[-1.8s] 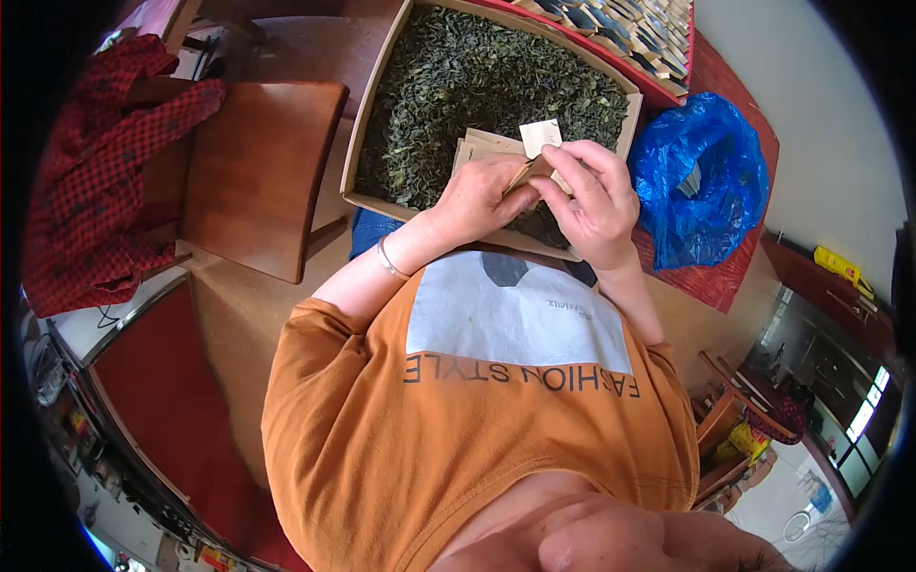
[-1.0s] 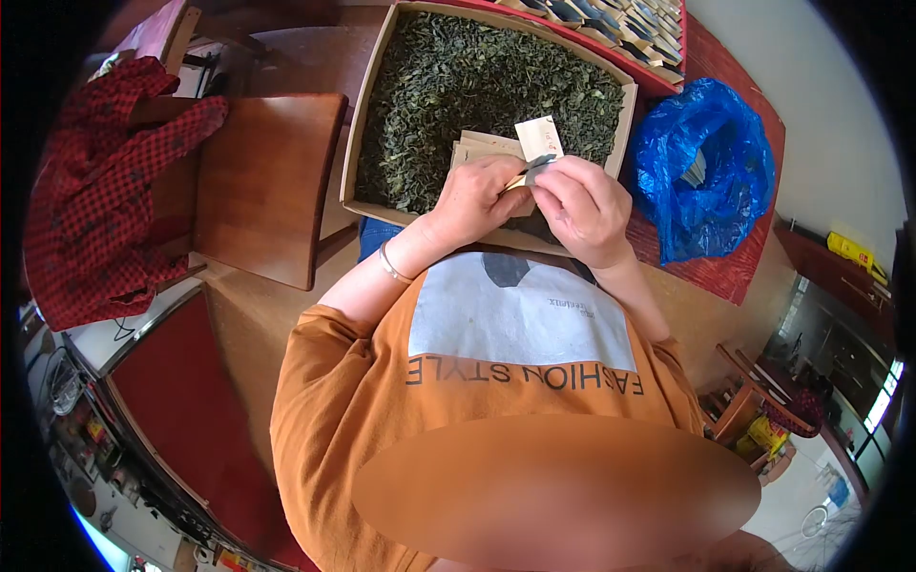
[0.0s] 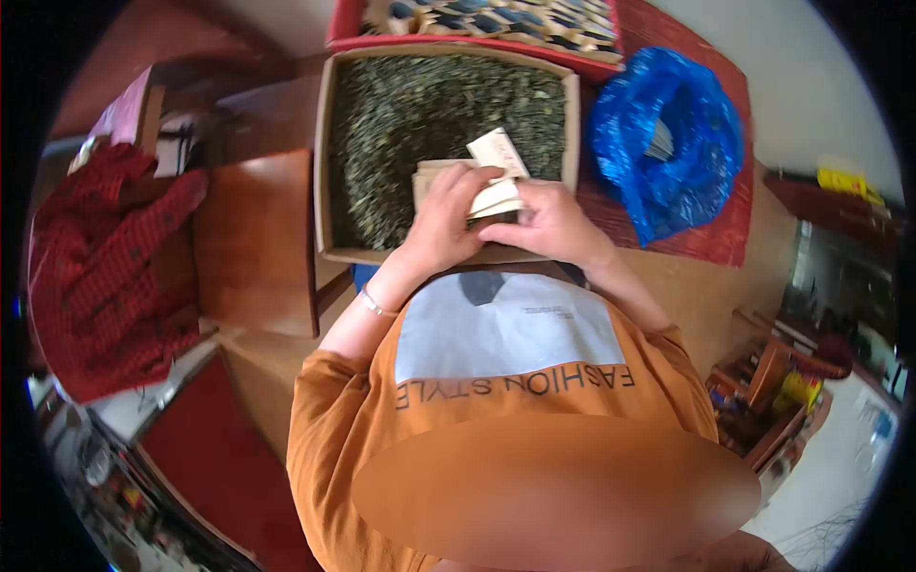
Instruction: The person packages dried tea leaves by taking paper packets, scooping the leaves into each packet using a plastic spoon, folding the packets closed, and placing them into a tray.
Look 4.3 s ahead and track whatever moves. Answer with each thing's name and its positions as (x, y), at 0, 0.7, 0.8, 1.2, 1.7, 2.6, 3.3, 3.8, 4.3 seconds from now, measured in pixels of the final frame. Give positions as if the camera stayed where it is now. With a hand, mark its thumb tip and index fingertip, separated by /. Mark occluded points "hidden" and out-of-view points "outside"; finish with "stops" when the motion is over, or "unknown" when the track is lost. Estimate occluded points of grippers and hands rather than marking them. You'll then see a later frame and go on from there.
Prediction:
kraft paper tea packet: (495, 199) (492, 200) (492, 200) (492, 202) (489, 198) (485, 194) (439, 143) (425, 111) (434, 115)
clear plastic spoon: hidden hidden hidden hidden hidden hidden (539, 179) (499, 100) (493, 94)
left hand: (484, 220)/(498, 173) (500, 229)/(501, 178) (498, 228)/(495, 174) (500, 231)/(497, 179) (502, 229)/(490, 178) (497, 224)/(488, 168) (462, 176)/(436, 123) (452, 141)/(423, 87) (456, 145)/(428, 89)
right hand: (487, 236)/(500, 211) (510, 217)/(523, 213) (510, 220)/(520, 212) (511, 216)/(514, 205) (510, 213)/(511, 202) (497, 216)/(512, 209) (577, 123)/(548, 138) (499, 97)/(503, 96) (529, 76)/(510, 90)

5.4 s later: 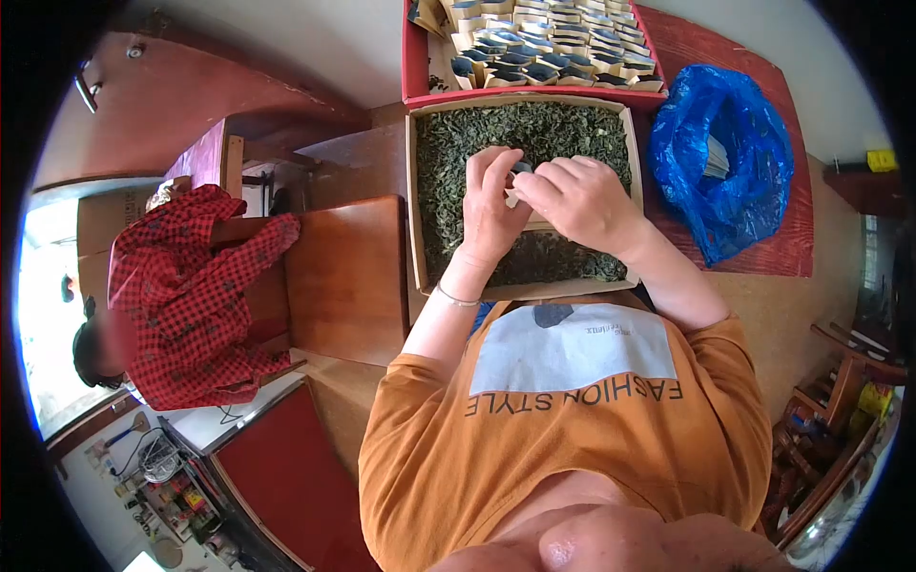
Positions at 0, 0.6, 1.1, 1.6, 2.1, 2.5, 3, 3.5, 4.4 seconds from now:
kraft paper tea packet: (514, 177) (500, 165) (509, 165) (508, 168) (510, 171) (511, 164) (514, 164) (510, 174) (511, 160)
clear plastic spoon: (521, 169) (544, 155) (562, 144) (541, 151) (538, 141) (551, 140) (564, 140) (520, 169) (545, 178)
left hand: (529, 187)/(514, 149) (528, 181)/(490, 141) stops
right hand: (531, 195)/(531, 187) (550, 167)/(549, 165) (593, 126)/(577, 133) (568, 150)/(563, 144) (558, 167)/(551, 152) (539, 193)/(536, 194) (598, 128)/(581, 130) (539, 200)/(528, 186) (557, 167)/(552, 171)

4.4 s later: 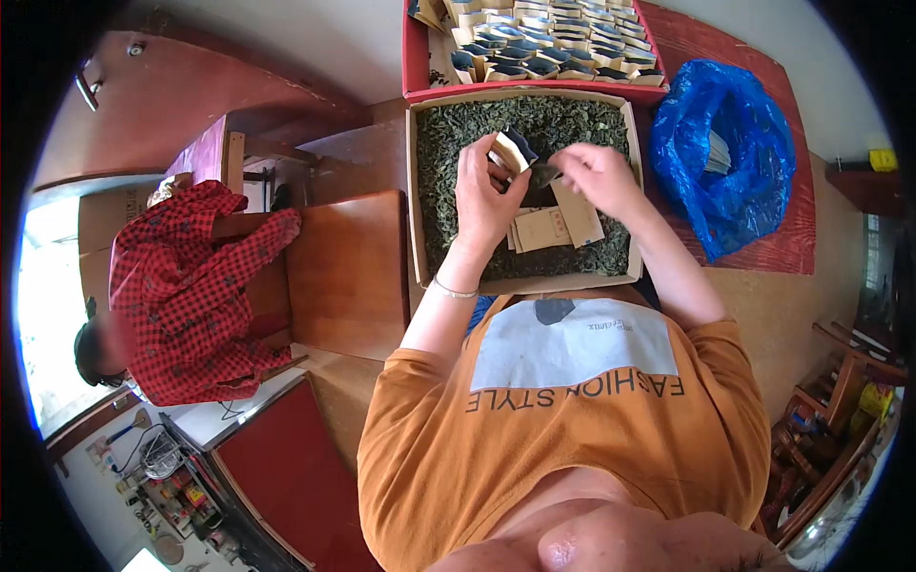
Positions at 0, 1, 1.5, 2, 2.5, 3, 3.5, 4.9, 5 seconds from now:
clear plastic spoon: (545, 172) (553, 132) (545, 181) (546, 143) (509, 174) (537, 170) (555, 165) (550, 175) (554, 157)
right hand: (557, 161)/(552, 165) (578, 143)/(570, 128) (557, 175)/(555, 179) (576, 143)/(566, 136) (525, 209)/(516, 192) (555, 177)/(551, 171) (577, 150)/(568, 153) (564, 161)/(559, 161) (580, 144)/(570, 143)

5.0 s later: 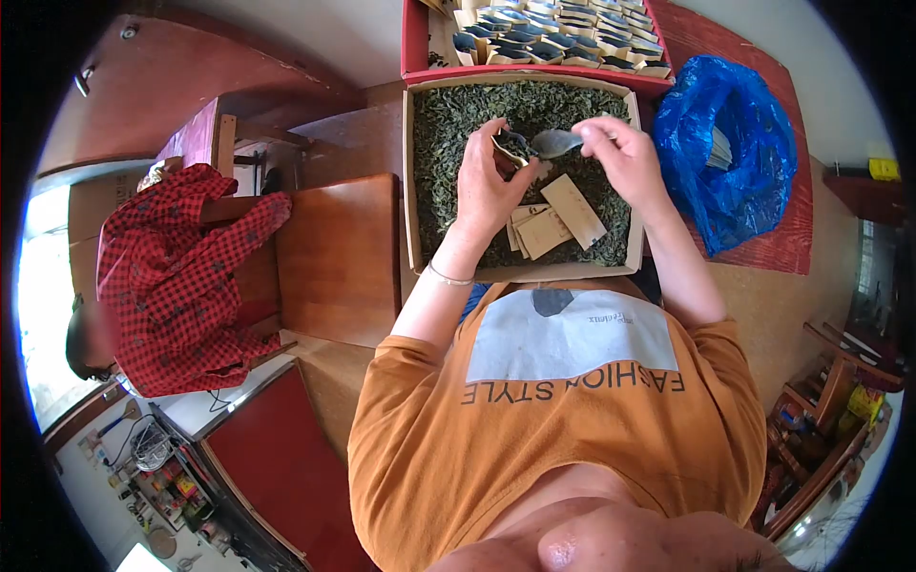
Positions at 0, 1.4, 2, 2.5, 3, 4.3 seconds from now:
kraft paper tea packet: (511, 152) (532, 149) (531, 156) (554, 152) (547, 143) (552, 154)
clear plastic spoon: (557, 143) (606, 155) hidden hidden hidden hidden
left hand: (532, 166)/(503, 123) (532, 162)/(523, 143) (536, 161)/(528, 142) (511, 454)/(551, 427) (490, 525)/(549, 510) (722, 500)/(746, 472)
right hand: (584, 131)/(573, 130) (616, 127)/(608, 129) (558, 167)/(559, 154) (569, 160)/(573, 154) (572, 159)/(577, 152) (579, 168)/(578, 154)

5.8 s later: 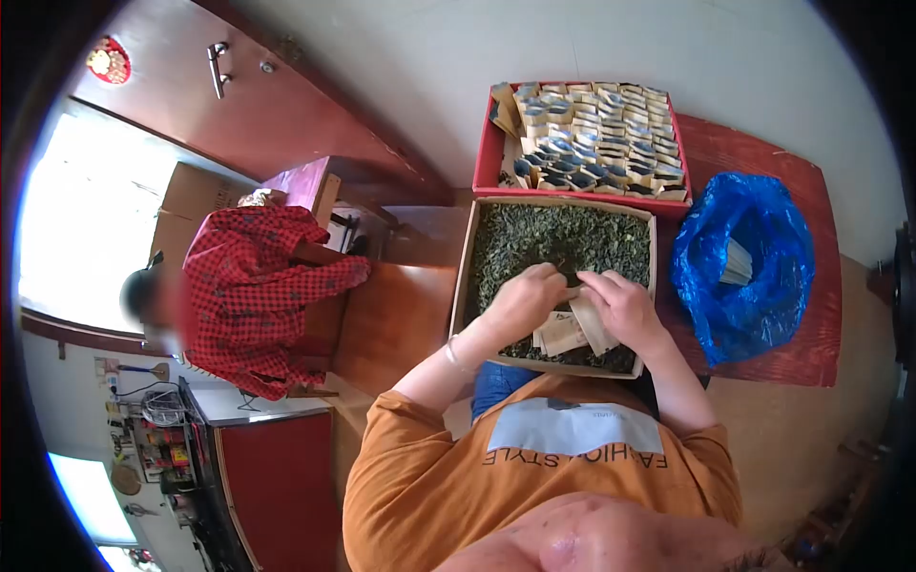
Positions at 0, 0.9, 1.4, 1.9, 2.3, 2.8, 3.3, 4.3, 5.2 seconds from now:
kraft paper tea packet: (568, 293) (506, 107) (507, 121) stops
clear plastic spoon: hidden hidden hidden (605, 292) (611, 294) (607, 312) (602, 329) (597, 334) (599, 338)
kraft paper tea packet: (594, 325) (594, 325) (594, 325) (594, 325) (599, 318) (590, 285) (579, 253) (580, 279) (575, 286)
left hand: (558, 297)/(559, 288) (501, 103)/(490, 105) (485, 120)/(467, 115) (563, 312)/(574, 300) (579, 323)/(593, 298) (573, 284)/(570, 275) (572, 260)/(567, 257) (577, 289)/(579, 261) (580, 300)/(589, 265)
right hand: (590, 291)/(585, 281) (617, 304)/(618, 309) (618, 301)/(619, 305) (620, 292)/(619, 286) (625, 295)/(624, 287) (597, 305)/(600, 296) (590, 275)/(589, 257) (598, 273)/(591, 282) (594, 281)/(584, 282)

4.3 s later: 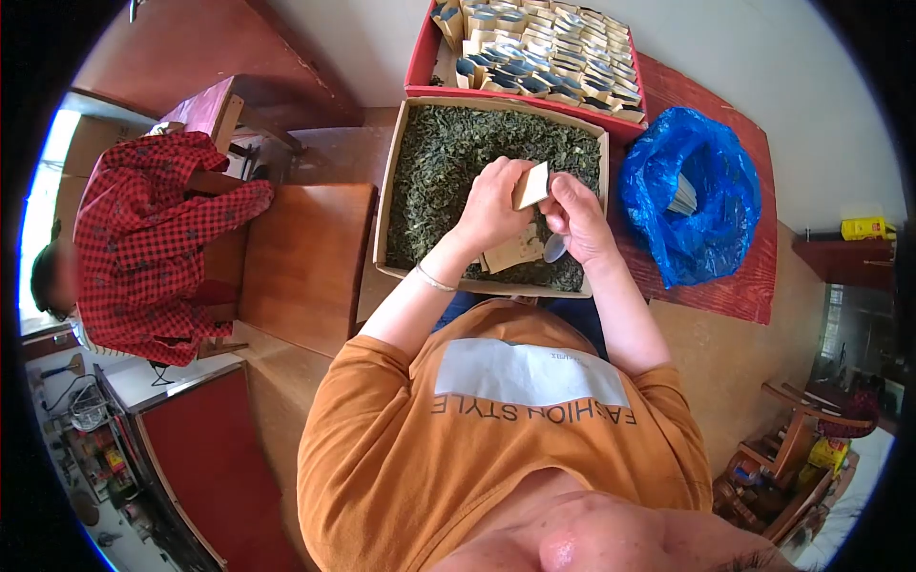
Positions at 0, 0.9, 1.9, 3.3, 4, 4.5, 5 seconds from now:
left hand: (526, 198)/(532, 166) (532, 208)/(546, 170) (537, 185)/(532, 175) (513, 187)/(509, 165) (525, 195)/(519, 169) (518, 198)/(514, 171) (516, 221)/(525, 174)
right hand: (560, 177)/(545, 190) (553, 187)/(539, 189) (543, 193)/(547, 189) (540, 200)/(547, 197) (543, 196)/(552, 167) (548, 200)/(547, 172) (543, 201)/(536, 186)

